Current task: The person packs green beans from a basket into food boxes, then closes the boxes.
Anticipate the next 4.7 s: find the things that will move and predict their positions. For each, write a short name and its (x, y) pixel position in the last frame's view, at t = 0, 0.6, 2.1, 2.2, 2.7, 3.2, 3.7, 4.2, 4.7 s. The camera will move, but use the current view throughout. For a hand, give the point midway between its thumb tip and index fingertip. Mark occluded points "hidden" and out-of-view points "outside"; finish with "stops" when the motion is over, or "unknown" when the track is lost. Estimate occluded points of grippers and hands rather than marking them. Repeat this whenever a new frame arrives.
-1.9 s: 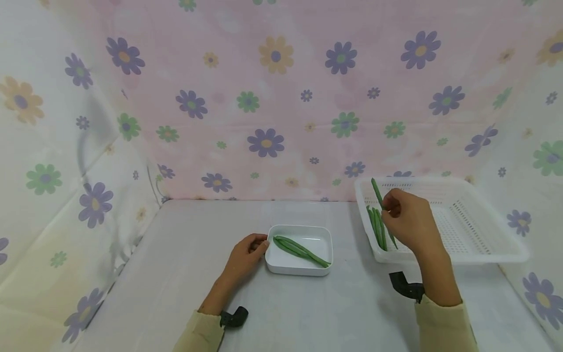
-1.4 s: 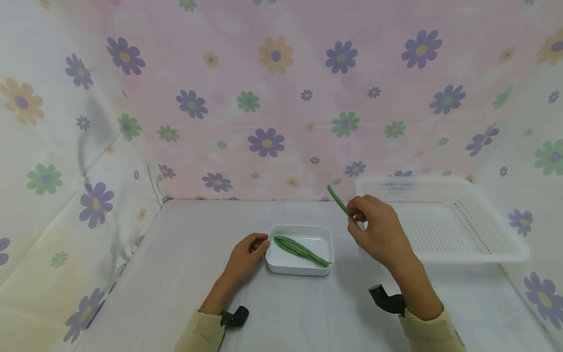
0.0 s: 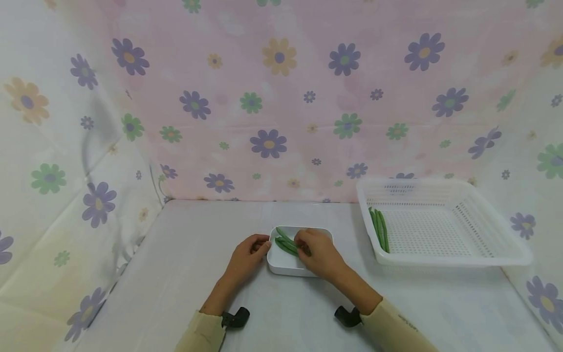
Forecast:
right hand: (291, 248) (292, 249) (368, 207) (371, 207) (381, 218) (378, 229) (379, 234) (381, 235) (383, 229)

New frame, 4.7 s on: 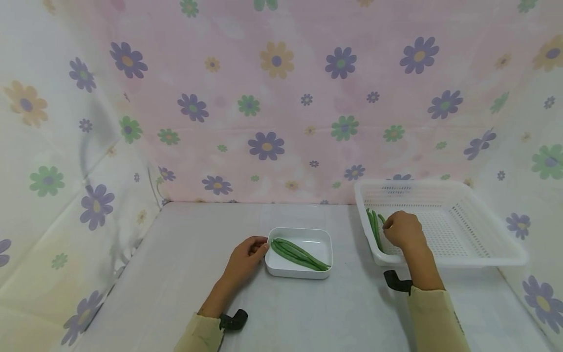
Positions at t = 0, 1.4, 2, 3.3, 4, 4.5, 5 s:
green bean: (388, 230) (369, 215) (341, 223) (302, 251) stops
right hand: (380, 230) (365, 216) (337, 226) (297, 252) (294, 255) (309, 234) (341, 214)

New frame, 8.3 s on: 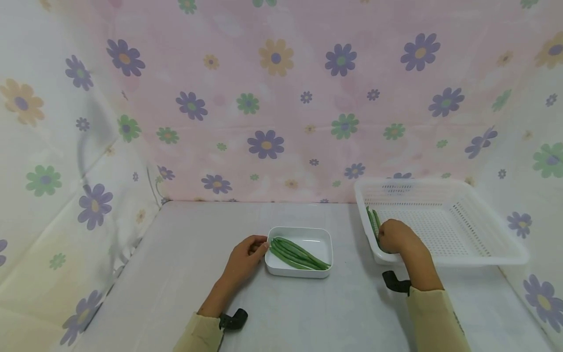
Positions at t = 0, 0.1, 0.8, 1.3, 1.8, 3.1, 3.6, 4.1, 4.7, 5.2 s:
green bean: (379, 229) (379, 229) (383, 232) (387, 225) (382, 216) (322, 235) (303, 247) stops
right hand: (375, 239) (376, 239) (378, 236) (384, 229) (379, 221) (323, 240) (303, 251) (296, 253) (295, 251) (314, 231)

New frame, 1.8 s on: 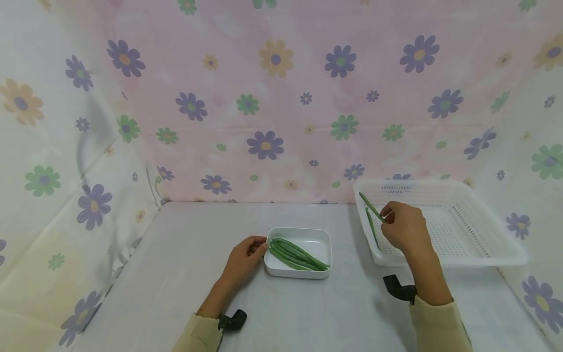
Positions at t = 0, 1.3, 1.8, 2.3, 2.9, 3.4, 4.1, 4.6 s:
green bean: (381, 217) (321, 236) (302, 248) stops
right hand: (378, 222) (322, 241) (303, 251) (296, 253) (294, 252) (313, 231) (352, 210) (372, 208)

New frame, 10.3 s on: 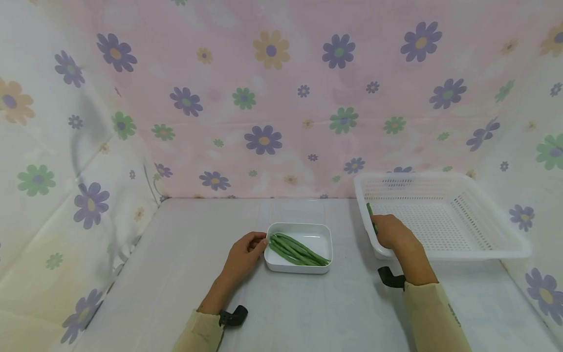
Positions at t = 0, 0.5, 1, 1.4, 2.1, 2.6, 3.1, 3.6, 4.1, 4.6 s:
green bean: (375, 224) (375, 224) (379, 222) (381, 210) (348, 211) (331, 222) (304, 235) (300, 241) stops
right hand: (369, 228) (368, 232) (374, 225) (376, 218) (352, 221) (332, 226) (308, 241) (303, 246) (301, 252) (307, 241)

